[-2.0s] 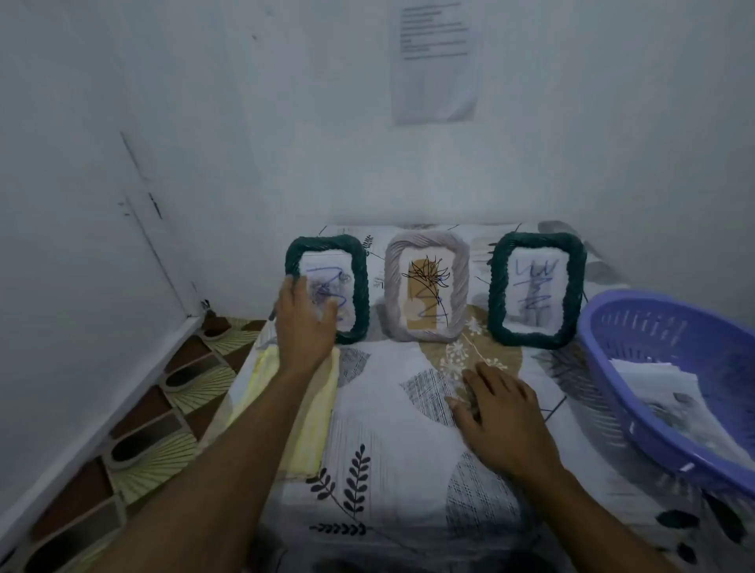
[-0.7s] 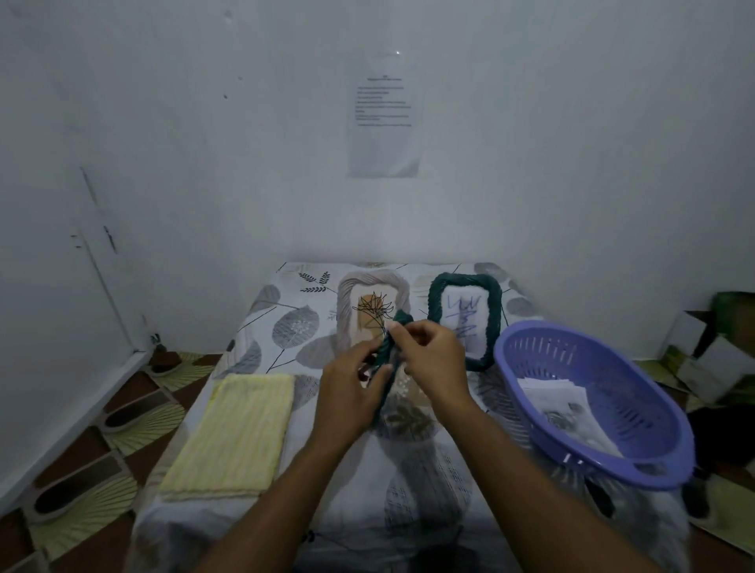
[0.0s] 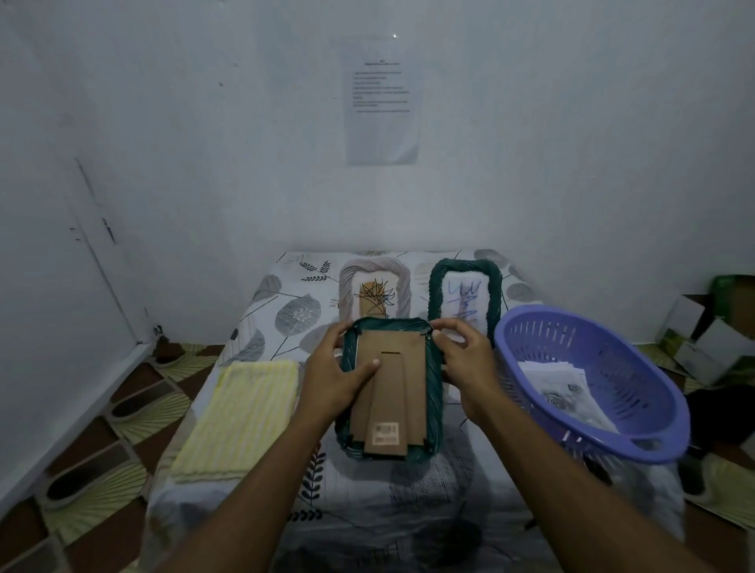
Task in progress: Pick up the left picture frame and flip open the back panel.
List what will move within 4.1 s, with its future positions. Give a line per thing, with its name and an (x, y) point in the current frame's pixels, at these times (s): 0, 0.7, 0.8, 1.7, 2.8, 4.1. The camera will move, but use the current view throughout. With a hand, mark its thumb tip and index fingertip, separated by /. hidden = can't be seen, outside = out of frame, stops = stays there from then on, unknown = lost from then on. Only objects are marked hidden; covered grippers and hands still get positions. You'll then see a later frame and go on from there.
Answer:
green woven picture frame: (389, 389) (390, 408) (391, 410) (405, 403) (403, 378) (431, 413)
brown cardboard back panel: (389, 391) (390, 411) (391, 411) (405, 403) (403, 378) (434, 410)
left hand: (379, 357)/(355, 321) (354, 348)/(357, 343) (352, 349)/(355, 345) (354, 387)/(365, 374) (368, 414)/(365, 357) (422, 404)/(414, 390)
right hand: (434, 330)/(428, 326) (422, 349)/(422, 337) (422, 351)/(419, 335) (448, 357)/(441, 347) (437, 413)/(444, 363) (475, 399)/(464, 394)

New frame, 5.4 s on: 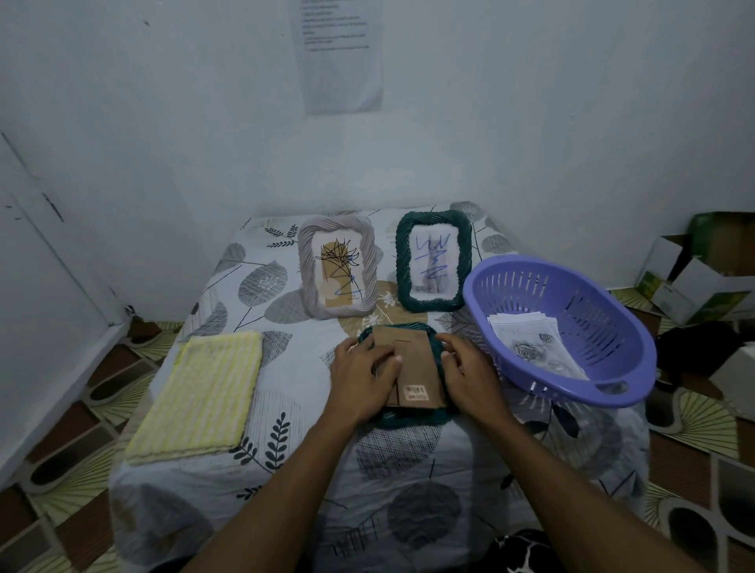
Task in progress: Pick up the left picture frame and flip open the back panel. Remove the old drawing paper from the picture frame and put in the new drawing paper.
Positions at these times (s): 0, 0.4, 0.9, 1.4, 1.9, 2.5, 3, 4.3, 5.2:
brown cardboard back panel: (407, 367) (406, 371) (385, 370) (310, 381) (312, 377) (294, 380) stops
white paper with gray drawing: hidden hidden (404, 377) (404, 377) (404, 377) (398, 377) (390, 374) (424, 342) (498, 370)
left hand: (397, 353)/(394, 345) (380, 348)/(383, 336) (352, 350)/(349, 329) (275, 362)/(275, 345) (325, 376)/(318, 365) (376, 368)/(365, 357) (377, 374)/(362, 351) (397, 326)/(400, 321) (465, 353)/(467, 349)
right hand: (446, 349)/(437, 334) (445, 350)/(435, 336) (437, 353)/(434, 339) (430, 359)/(433, 339) (426, 363)/(424, 348) (431, 357)/(429, 344) (424, 363)/(425, 346) (494, 335)/(498, 336) (489, 336)/(492, 322)

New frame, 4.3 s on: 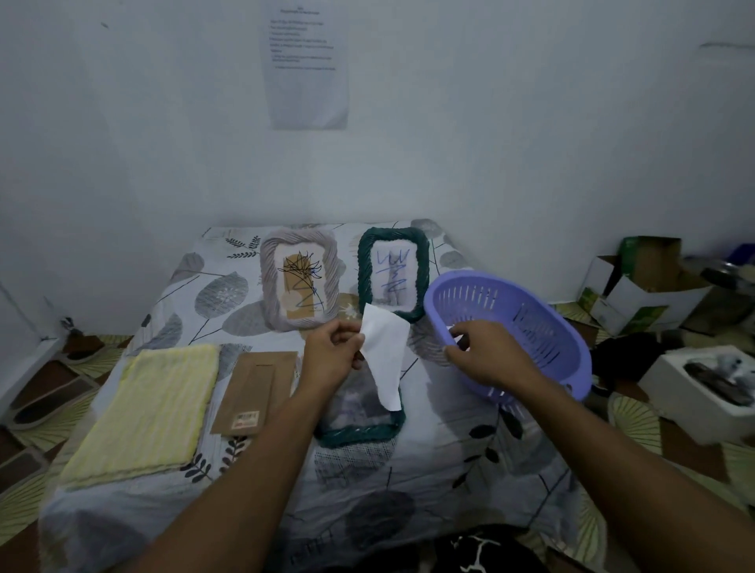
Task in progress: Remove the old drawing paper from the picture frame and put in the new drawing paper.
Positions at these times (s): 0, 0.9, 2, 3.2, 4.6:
white paper with gray drawing: (383, 352) (452, 378) (452, 384) stops
white paper with gray flower drawing: (484, 352) (484, 352) (470, 347) (352, 384) (339, 388)
left hand: (358, 337)/(361, 332) (423, 363)/(424, 359) (446, 327)/(425, 301) (334, 378)/(324, 359) (315, 388)/(315, 372)
right hand: (448, 344)/(453, 346) (443, 345)/(447, 332) (463, 341)/(479, 344) (376, 368)/(379, 358) (367, 381)/(371, 368)

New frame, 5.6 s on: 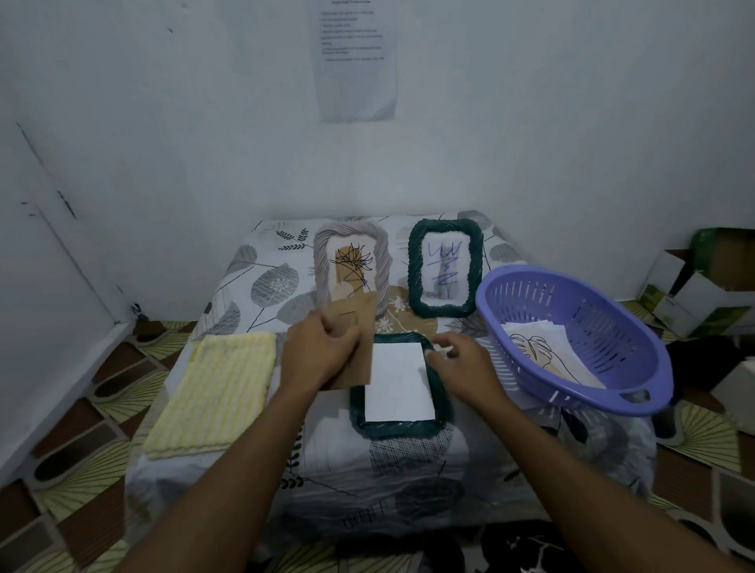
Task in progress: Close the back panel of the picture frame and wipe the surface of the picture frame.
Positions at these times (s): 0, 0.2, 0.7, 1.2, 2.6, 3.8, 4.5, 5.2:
brown cardboard back panel: (347, 340) (394, 352) (397, 379) (396, 380) (397, 383) (393, 371) stops
left hand: (356, 324)/(333, 331) (402, 333)/(377, 343) (376, 366)/(369, 347) (379, 374)/(370, 354) (378, 382)/(371, 365) (373, 369)/(366, 356) (374, 410)/(368, 392) (376, 414)/(368, 392)
right hand: (427, 350)/(428, 340) (419, 336)/(421, 320) (423, 363)/(419, 336) (424, 366)/(419, 342) (416, 364)/(426, 340) (410, 346)/(413, 322) (426, 407)/(433, 397) (423, 416)/(426, 393)

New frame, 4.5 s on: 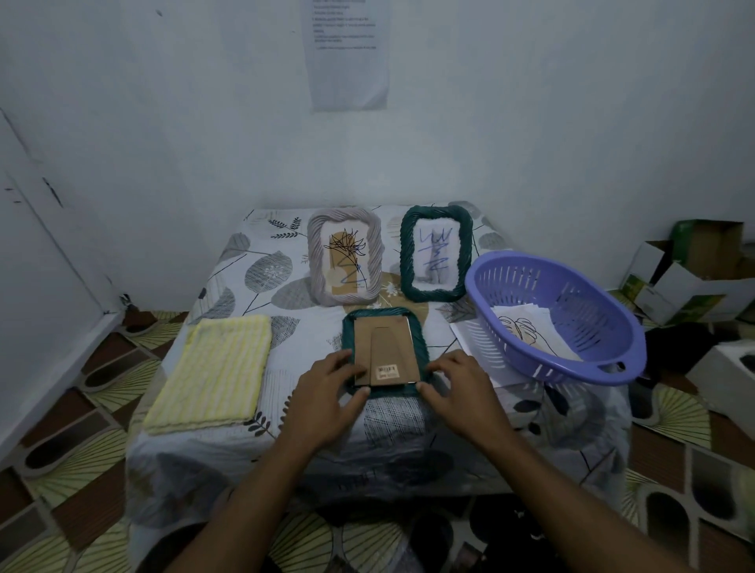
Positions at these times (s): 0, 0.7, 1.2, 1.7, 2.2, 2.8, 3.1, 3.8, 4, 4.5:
green woven picture frame: (386, 351) (386, 352) (385, 352) (385, 352) (386, 351) (386, 353) (386, 353) (385, 349) (369, 339) (358, 330)
brown cardboard back panel: (386, 350) (386, 351) (383, 352) (384, 352) (385, 351) (386, 352) (386, 352) (388, 347) (376, 330) hidden
left hand: (368, 386)/(363, 370) (371, 389)/(363, 371) (367, 391)/(354, 380) (367, 392)/(355, 385) (367, 393)/(352, 382) (370, 393)/(357, 378) (370, 391)/(360, 374) (408, 331)/(387, 324) (421, 333)/(375, 310) (346, 324)/(368, 317)
right hand: (418, 383)/(424, 374) (415, 392)/(418, 370) (407, 391)/(411, 361) (407, 392)/(410, 362) (407, 394)/(411, 363) (412, 397)/(418, 369) (417, 397)/(420, 379) (440, 329)/(425, 324) (443, 306)/(423, 307) (394, 330)/(390, 321)

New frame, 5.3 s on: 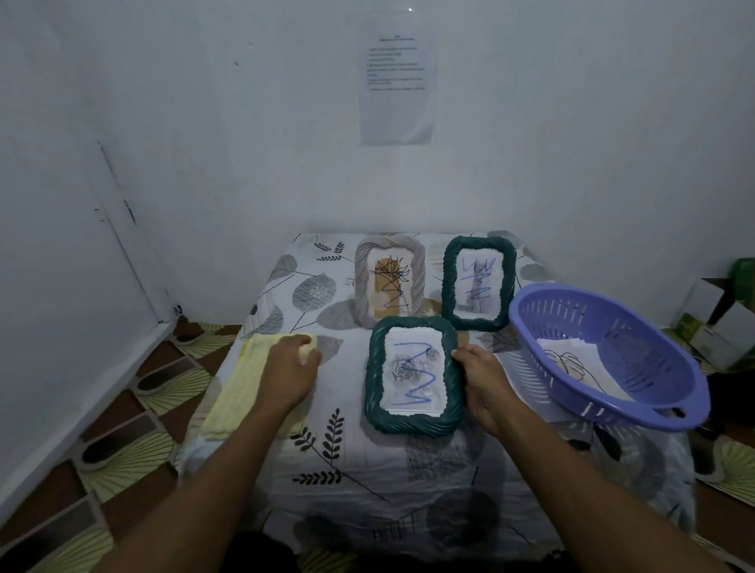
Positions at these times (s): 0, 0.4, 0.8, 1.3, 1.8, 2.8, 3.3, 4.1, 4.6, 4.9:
green woven picture frame: (414, 375) (400, 381) (399, 382) (396, 381) (409, 378) (416, 365) (425, 359) (434, 346) stops
white paper with gray flower drawing: (414, 371) (398, 377) (397, 379) (397, 378) (412, 374) (418, 360) (427, 356) (433, 342) stops
yellow checked cloth: (257, 385) (260, 386) (267, 384) (319, 379) (339, 381) (354, 371) (357, 369) (370, 372) stops
left hand: (315, 350)/(309, 340) (290, 367)/(255, 334) (281, 341)/(278, 351) (389, 361)/(395, 360) (424, 403)/(409, 358) (431, 402)/(436, 356) (425, 372)/(417, 331) (436, 403)/(433, 351) (433, 394)/(433, 352) (427, 400)/(429, 358)
right hand: (452, 353)/(444, 353) (430, 351)/(422, 349) (428, 352)/(422, 350) (424, 354)/(418, 348) (443, 356)/(431, 345) (452, 340)/(438, 331) (462, 337)/(447, 327) (475, 324)/(458, 315) (479, 326)/(463, 315) (481, 328)/(464, 317)

